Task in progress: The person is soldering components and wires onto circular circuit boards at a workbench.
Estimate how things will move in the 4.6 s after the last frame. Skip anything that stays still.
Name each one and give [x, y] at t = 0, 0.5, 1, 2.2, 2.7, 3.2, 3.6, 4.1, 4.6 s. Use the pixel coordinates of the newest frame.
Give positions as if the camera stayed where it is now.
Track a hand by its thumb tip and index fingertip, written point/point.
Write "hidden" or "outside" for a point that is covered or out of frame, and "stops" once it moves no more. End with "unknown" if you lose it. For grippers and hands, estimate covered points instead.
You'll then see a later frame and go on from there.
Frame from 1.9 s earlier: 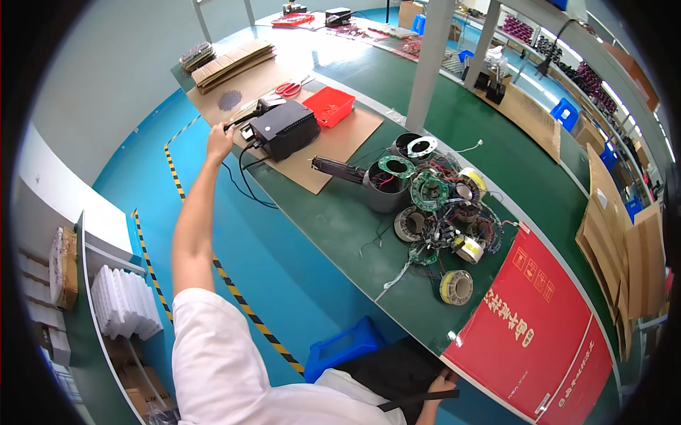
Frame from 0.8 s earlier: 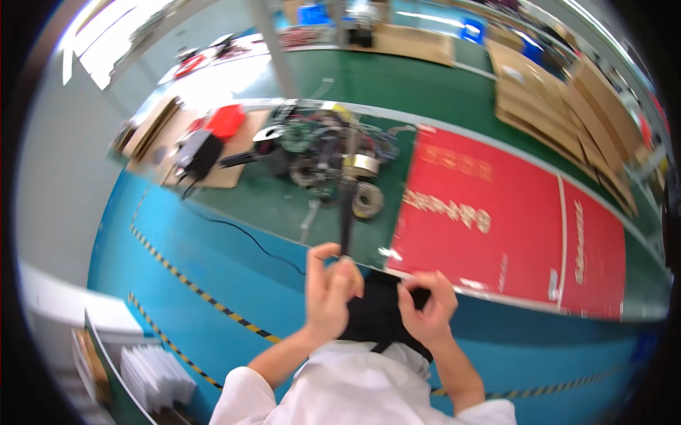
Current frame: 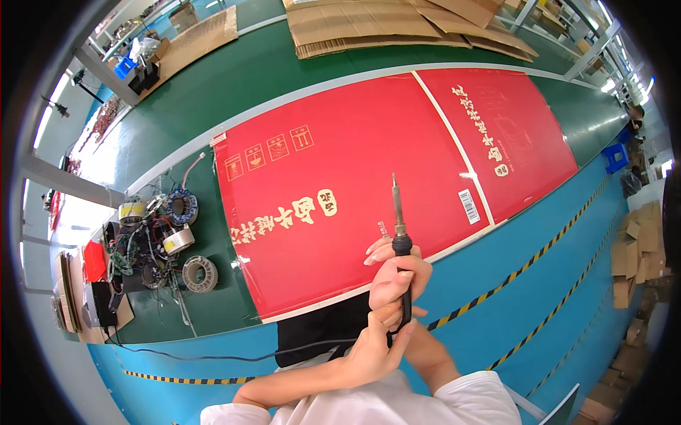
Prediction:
black-handled soldering iron: [402, 246] [398, 238] [326, 243] [310, 247] [307, 226] [355, 220] [345, 218] [345, 216] [350, 216]
round metal motor with yellow tape: [199, 274] [199, 274] [199, 274] [202, 270] [279, 263] [315, 250] [308, 253] [311, 250] [315, 250]
green ring circuit board with white cable and wires: [176, 284] [176, 284] [176, 284] [176, 284] [241, 257] [281, 260] [261, 264] [266, 262] [269, 269]
left hand: [411, 326]/[396, 307] [409, 344]/[401, 301] [304, 331]/[299, 322] [231, 287]/[198, 264] [295, 284]/[273, 251] [200, 248]/[196, 249] [200, 214]/[176, 220] [238, 255]/[229, 252] [287, 286]/[265, 256]
right hand: [401, 277]/[393, 258] [414, 260]/[394, 240] [347, 237]/[325, 230] [316, 278]/[308, 255] [284, 272]/[294, 242] [326, 242]/[341, 226] [323, 242]/[337, 226] [325, 238]/[335, 223] [339, 233]/[339, 220]

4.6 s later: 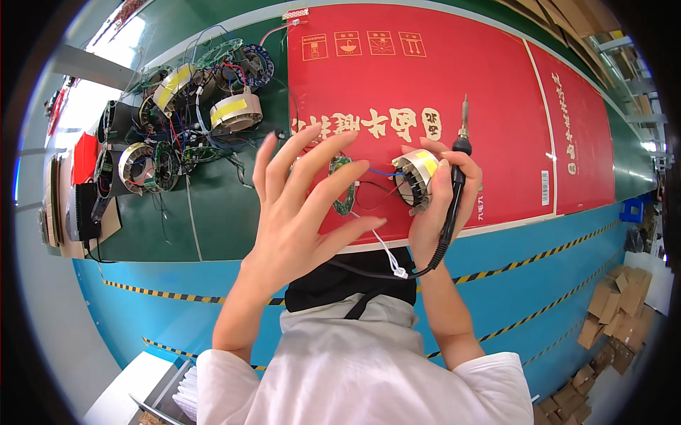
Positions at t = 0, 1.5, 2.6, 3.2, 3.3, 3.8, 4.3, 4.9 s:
black-handled soldering iron: [462, 150] [516, 164] [446, 179] [408, 132] [418, 133] [451, 137] [434, 156] [454, 160]
round metal motor with yellow tape: [416, 176] [480, 171] [323, 189] hidden hidden hidden hidden hidden
green ring circuit board with white cable and wires: [343, 185] [425, 124] [363, 123] [352, 147] [349, 149] [349, 147] [360, 154] [353, 154]
left hand: [365, 213]/[360, 166] [197, 78]/[189, 76] [345, 134]/[339, 144] [339, 168]/[332, 162] [337, 165]/[332, 160] [330, 154]/[323, 157] [347, 147]/[344, 146] [347, 146]/[342, 148]
right hand: [443, 165]/[445, 150] [507, 166]/[507, 158] [392, 197]/[415, 188] [377, 159]/[382, 142] [388, 157]/[391, 140] [466, 168]/[447, 126] [395, 182]/[414, 163] [425, 178]/[437, 158]

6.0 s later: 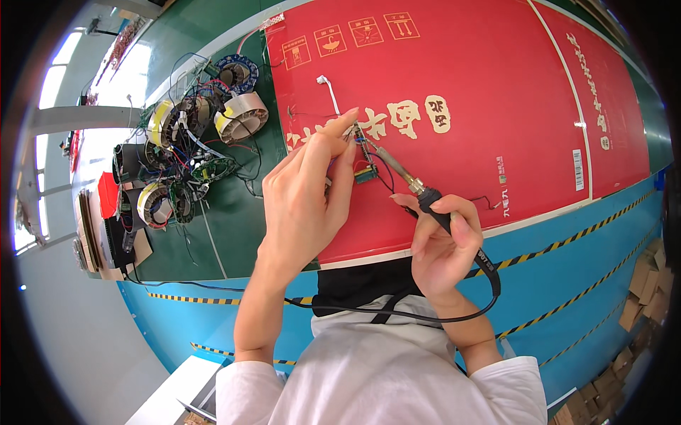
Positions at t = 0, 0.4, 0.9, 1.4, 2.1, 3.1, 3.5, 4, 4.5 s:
black-handled soldering iron: [430, 201] [444, 187] [484, 172] [470, 191] [454, 203] [422, 214] [416, 218] [445, 180] [418, 133]
green ring circuit board with white cable and wires: [365, 152] [364, 151] [364, 152] [364, 153] [363, 152] [365, 152] [365, 150] [368, 151] [372, 131]
left hand: [348, 154]/[338, 156] [346, 152]/[338, 155] [346, 155]/[334, 161] [344, 152]/[335, 160] [345, 157]/[338, 158] [345, 157]/[335, 164] [346, 158]/[337, 164] [339, 150]/[328, 148] [343, 165]/[328, 147]
right hand: [458, 218]/[431, 204] [458, 215]/[441, 190] [464, 202]/[465, 167] [448, 215]/[467, 204] [442, 231]/[443, 216] [430, 237]/[429, 218] [425, 248]/[424, 224] [399, 208]/[417, 184] [388, 169]/[395, 142]

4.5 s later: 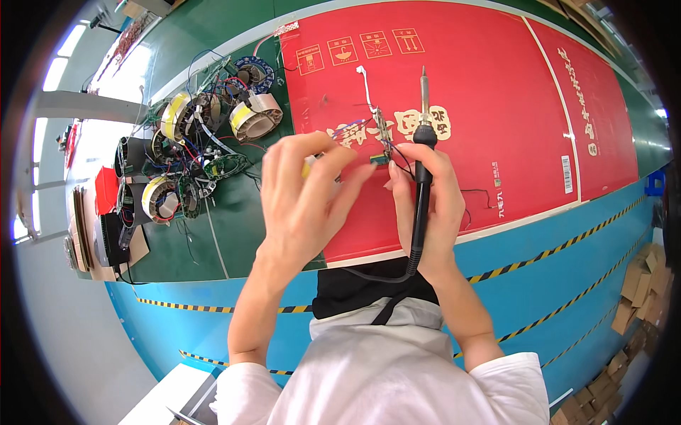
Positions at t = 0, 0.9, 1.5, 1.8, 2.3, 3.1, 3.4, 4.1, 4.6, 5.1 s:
black-handled soldering iron: [425, 138] [440, 137] [445, 237] [438, 228] [434, 226] [434, 226] [432, 225] [444, 239] [433, 220] [432, 220]
green ring circuit board with white cable and wires: [383, 135] [375, 155] [379, 155] [380, 158] [382, 162] [386, 164] [386, 165] [371, 151] [377, 157] [377, 157]
left hand: [354, 166]/[344, 147] [362, 166]/[359, 164] [363, 170]/[355, 175] [362, 172]/[354, 180] [364, 177]/[361, 184] [358, 182]/[357, 187] [358, 183]/[358, 188] [351, 165]/[349, 165] [355, 169]/[353, 172] [358, 170]/[356, 173]
right hand: [395, 171]/[404, 146] [409, 167]/[422, 143] [452, 260]/[441, 247] [443, 255]/[434, 238] [440, 254]/[431, 236] [438, 255]/[431, 237] [438, 255]/[430, 236] [449, 262]/[438, 248] [441, 244]/[433, 229] [438, 247]/[430, 229]

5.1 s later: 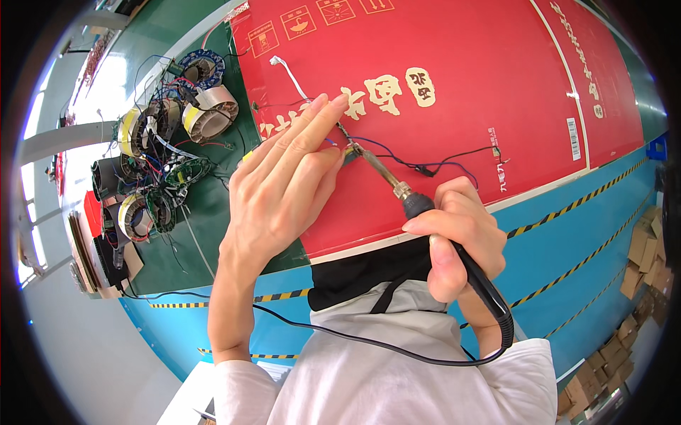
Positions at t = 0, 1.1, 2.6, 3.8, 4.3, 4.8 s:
black-handled soldering iron: [418, 206] [421, 205] [529, 72] [384, 89] outside [381, 4]
round metal motor with yellow tape: hidden hidden [284, 104] [319, 95] stops
green ring circuit board with white cable and wires: [346, 137] [348, 135] [367, 102] [298, 174] [272, 80] [268, 83]
left hand: [329, 153]/[323, 159] [327, 154]/[323, 167] [239, 83]/[275, 85] [300, 155]/[286, 137] [269, 68]/[256, 52] [273, 84]/[257, 69]
right hand: [428, 238]/[416, 219] [431, 238]/[419, 217] [479, 93]/[498, 69] [354, 159]/[370, 152] [317, 75]/[321, 48] [318, 76]/[331, 61]

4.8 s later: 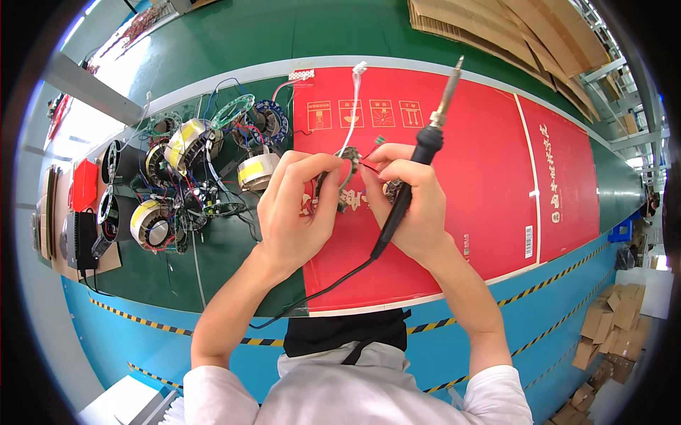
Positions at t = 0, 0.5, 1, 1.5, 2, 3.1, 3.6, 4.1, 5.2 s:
black-handled soldering iron: [429, 140] [414, 144] [415, 148] [421, 155] [422, 157] [422, 151] [430, 153] [418, 155] [444, 136]
green ring circuit board with white cable and wires: [339, 173] [343, 187] [337, 194] [336, 198] [337, 200] [346, 200] [359, 201] [351, 196] [348, 184]
left hand: [333, 170]/[334, 158] [351, 189]/[347, 150] [351, 200]/[357, 165] [356, 202]/[355, 173] [358, 203]/[356, 174] [365, 203]/[357, 174] [379, 205]/[370, 181] [369, 196]/[369, 187] [361, 181]/[366, 181]
right hand: [364, 174]/[385, 173] [365, 188]/[375, 174] [360, 191]/[375, 171] [362, 197]/[376, 179] [361, 200]/[374, 181] [359, 204]/[374, 174] [362, 202]/[384, 176] [363, 200]/[376, 182] [407, 157]/[416, 141]

